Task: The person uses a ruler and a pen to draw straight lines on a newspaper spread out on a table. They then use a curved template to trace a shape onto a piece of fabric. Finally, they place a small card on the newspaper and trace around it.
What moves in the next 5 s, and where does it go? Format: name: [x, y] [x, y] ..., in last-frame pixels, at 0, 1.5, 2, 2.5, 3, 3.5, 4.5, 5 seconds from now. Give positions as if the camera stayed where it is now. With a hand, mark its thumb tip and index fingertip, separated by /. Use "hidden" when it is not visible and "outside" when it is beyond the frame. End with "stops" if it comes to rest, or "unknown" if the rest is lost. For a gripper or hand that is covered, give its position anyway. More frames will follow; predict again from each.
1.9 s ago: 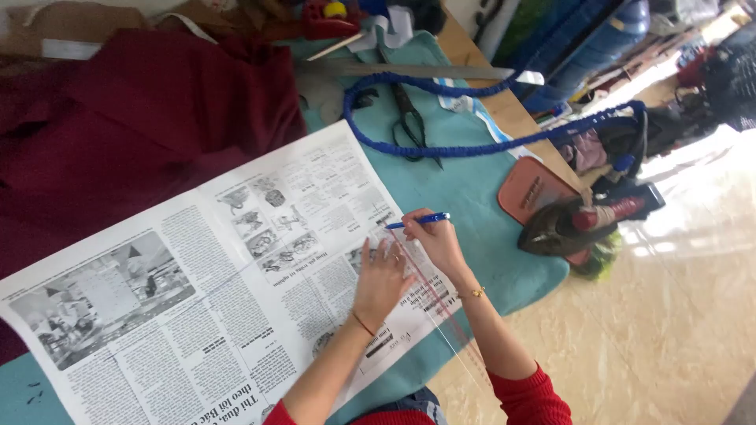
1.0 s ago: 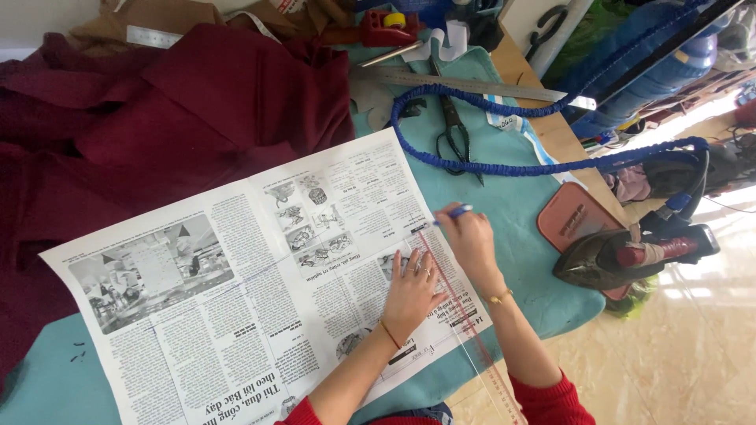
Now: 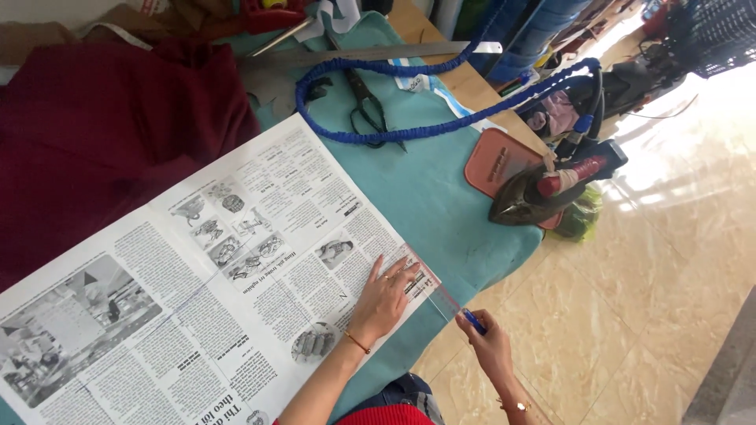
clear ruler with red markings: [475, 336] [465, 328] [462, 327] [436, 287] [439, 282] [441, 283] [441, 279] [462, 296]
blue ballpoint pen: [472, 320] [467, 251] [429, 232] [449, 278] [454, 282] [458, 281] [421, 236] [405, 222]
left hand: [403, 289]/[417, 276] [412, 291]/[421, 281] [411, 291]/[421, 278] [374, 251]/[359, 222] [354, 243]/[343, 213] [357, 243]/[344, 213] [374, 268]/[360, 228] [371, 269]/[359, 230]
right hand: [459, 315]/[465, 328] [462, 248]/[448, 251] [418, 233]/[418, 236] [442, 285]/[441, 273] [438, 287]/[441, 268] [440, 284]/[445, 267] [410, 234]/[403, 231] [392, 222]/[389, 223]

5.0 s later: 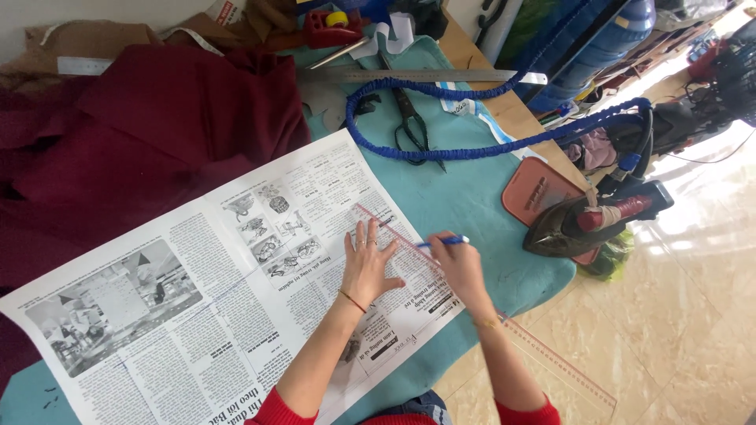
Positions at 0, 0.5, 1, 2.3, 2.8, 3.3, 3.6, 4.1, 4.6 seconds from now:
clear ruler with red markings: [494, 321] [474, 307] [470, 289] [456, 323] [457, 328] [455, 328] [455, 331] [460, 332] [462, 335]
blue ballpoint pen: [444, 241] [502, 294] [491, 306] [487, 365] [484, 361] [485, 358] [486, 361] [485, 363] [485, 352]
left hand: [404, 283]/[396, 243] [405, 280]/[399, 237] [386, 353]/[362, 308] unknown
right hand: [431, 240]/[427, 240] [501, 298]/[494, 290] [481, 309]/[480, 308] [475, 355]/[482, 369] [472, 350]/[471, 359] [470, 349]/[467, 354] [470, 351]/[476, 367] [469, 355]/[469, 363] [472, 349]/[473, 359]

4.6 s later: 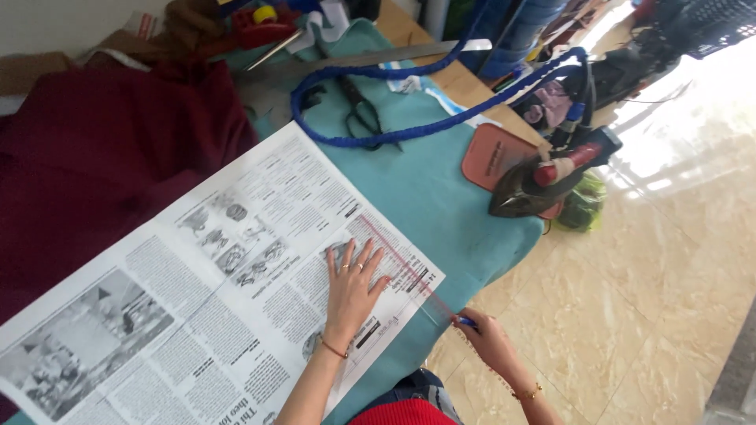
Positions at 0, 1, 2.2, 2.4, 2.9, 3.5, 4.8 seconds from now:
clear ruler with red markings: [441, 309] [439, 311] [432, 313] [423, 310] [421, 303] [436, 308] [427, 307]
blue ballpoint pen: [467, 321] [467, 315] [461, 291] [446, 268] [412, 239] [454, 311] [387, 215]
right hand: [454, 320]/[456, 329] [453, 312]/[461, 329] [450, 294]/[461, 305] [436, 268]/[426, 265] [406, 238]/[397, 231] [432, 331]/[442, 323] [376, 216]/[373, 217]

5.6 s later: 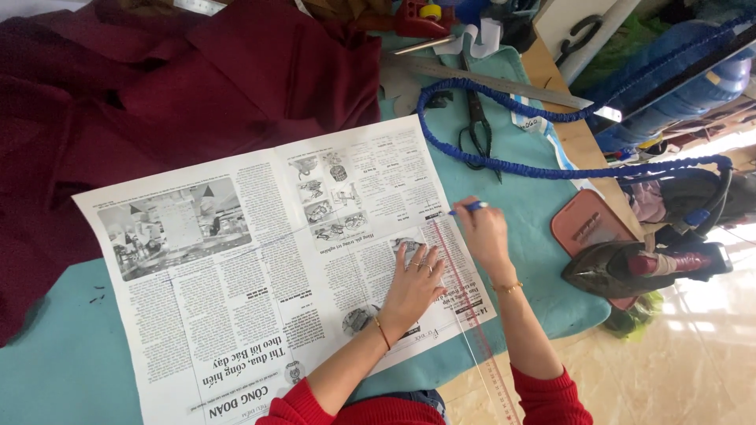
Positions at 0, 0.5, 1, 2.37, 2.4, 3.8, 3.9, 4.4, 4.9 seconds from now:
clear ruler with red markings: [472, 325] [471, 337] [387, 386] [389, 396] [389, 395] [381, 404] [381, 400] [378, 390] [387, 383]
blue ballpoint pen: [465, 209] [503, 383] [422, 424] [414, 404] [414, 404] [370, 267] [361, 260] [366, 253] outside
left hand: [447, 289]/[442, 263] [444, 292]/[442, 261] [352, 325]/[350, 293] [351, 332]/[357, 306] [351, 332]/[357, 306] [356, 337]/[352, 307] [357, 336]/[353, 307] [356, 337]/[353, 308] [358, 334]/[357, 300]
right hand: [456, 208]/[454, 208] [493, 380]/[493, 380] [409, 415]/[402, 421] [401, 396]/[400, 413] [402, 396]/[400, 413] [356, 263]/[355, 262] [348, 259]/[350, 259] [348, 259]/[356, 262] outside/[414, 390]

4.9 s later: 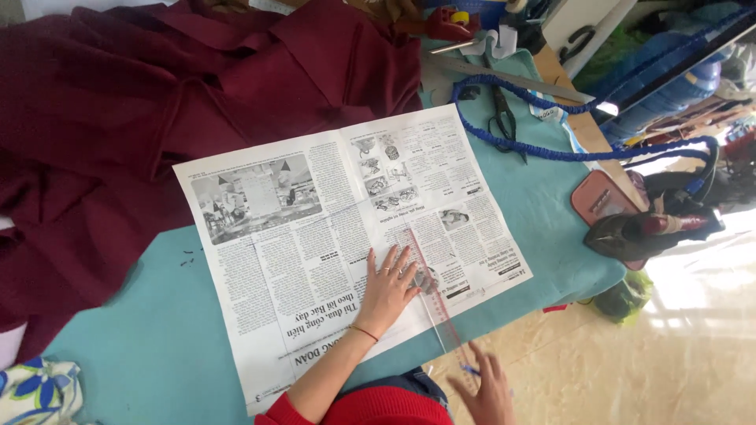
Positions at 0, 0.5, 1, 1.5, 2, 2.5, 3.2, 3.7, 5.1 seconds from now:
clear ruler with red markings: [449, 333] [445, 294] [436, 231] [433, 222] [433, 219] [438, 217] [431, 219] [434, 219] [550, 339]
blue ballpoint pen: [471, 371] [474, 309] [504, 210] [521, 194] [522, 191] [519, 192] [441, 199] [541, 164] [584, 403]
left hand: [422, 290]/[417, 262] [450, 307]/[446, 277] [429, 263]/[419, 238] [450, 260]/[429, 233] [449, 260]/[429, 231] [455, 257]/[428, 233] [460, 253]/[434, 228] [461, 254]/[434, 227] [520, 278]/[515, 252]
right hand: [447, 379]/[470, 341] [467, 313]/[462, 287] [475, 225]/[476, 201] [496, 202]/[501, 180] [497, 198]/[501, 177] [514, 192]/[503, 177] [436, 199]/[435, 208] [540, 156]/[529, 163] [571, 383]/[574, 398]

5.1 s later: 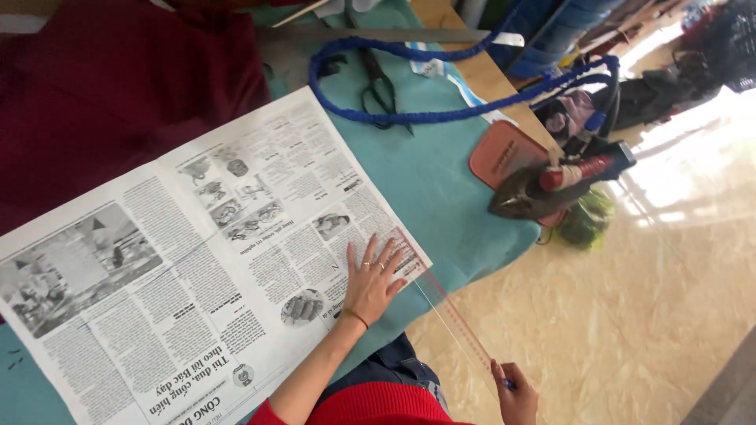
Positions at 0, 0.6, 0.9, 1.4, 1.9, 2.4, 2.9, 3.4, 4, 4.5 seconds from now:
clear ruler with red markings: [458, 331] [464, 328] [462, 318] [456, 313] [443, 306] [447, 306] [448, 315] [401, 293] [35, 327] [280, 350]
blue ballpoint pen: [508, 382] [460, 314] [462, 303] [471, 276] [419, 212] [415, 207] [461, 292] [432, 340] [429, 342] [422, 334]
left hand: [408, 279]/[403, 248] [402, 277]/[401, 245] [403, 278]/[399, 241] [403, 278]/[397, 241] [401, 276]/[397, 243] [402, 277]/[398, 243] [402, 277]/[398, 243] [409, 320]/[409, 309] outside/[14, 236] [328, 308]/[302, 317]
right hand: [494, 365]/[499, 379] [445, 302]/[450, 302] [445, 294]/[453, 302] [456, 269]/[453, 273] [405, 208]/[409, 215] [400, 207]/[405, 212] [458, 292]/[453, 289] [420, 336]/[418, 333] [418, 333]/[409, 328] [412, 322]/[402, 316]

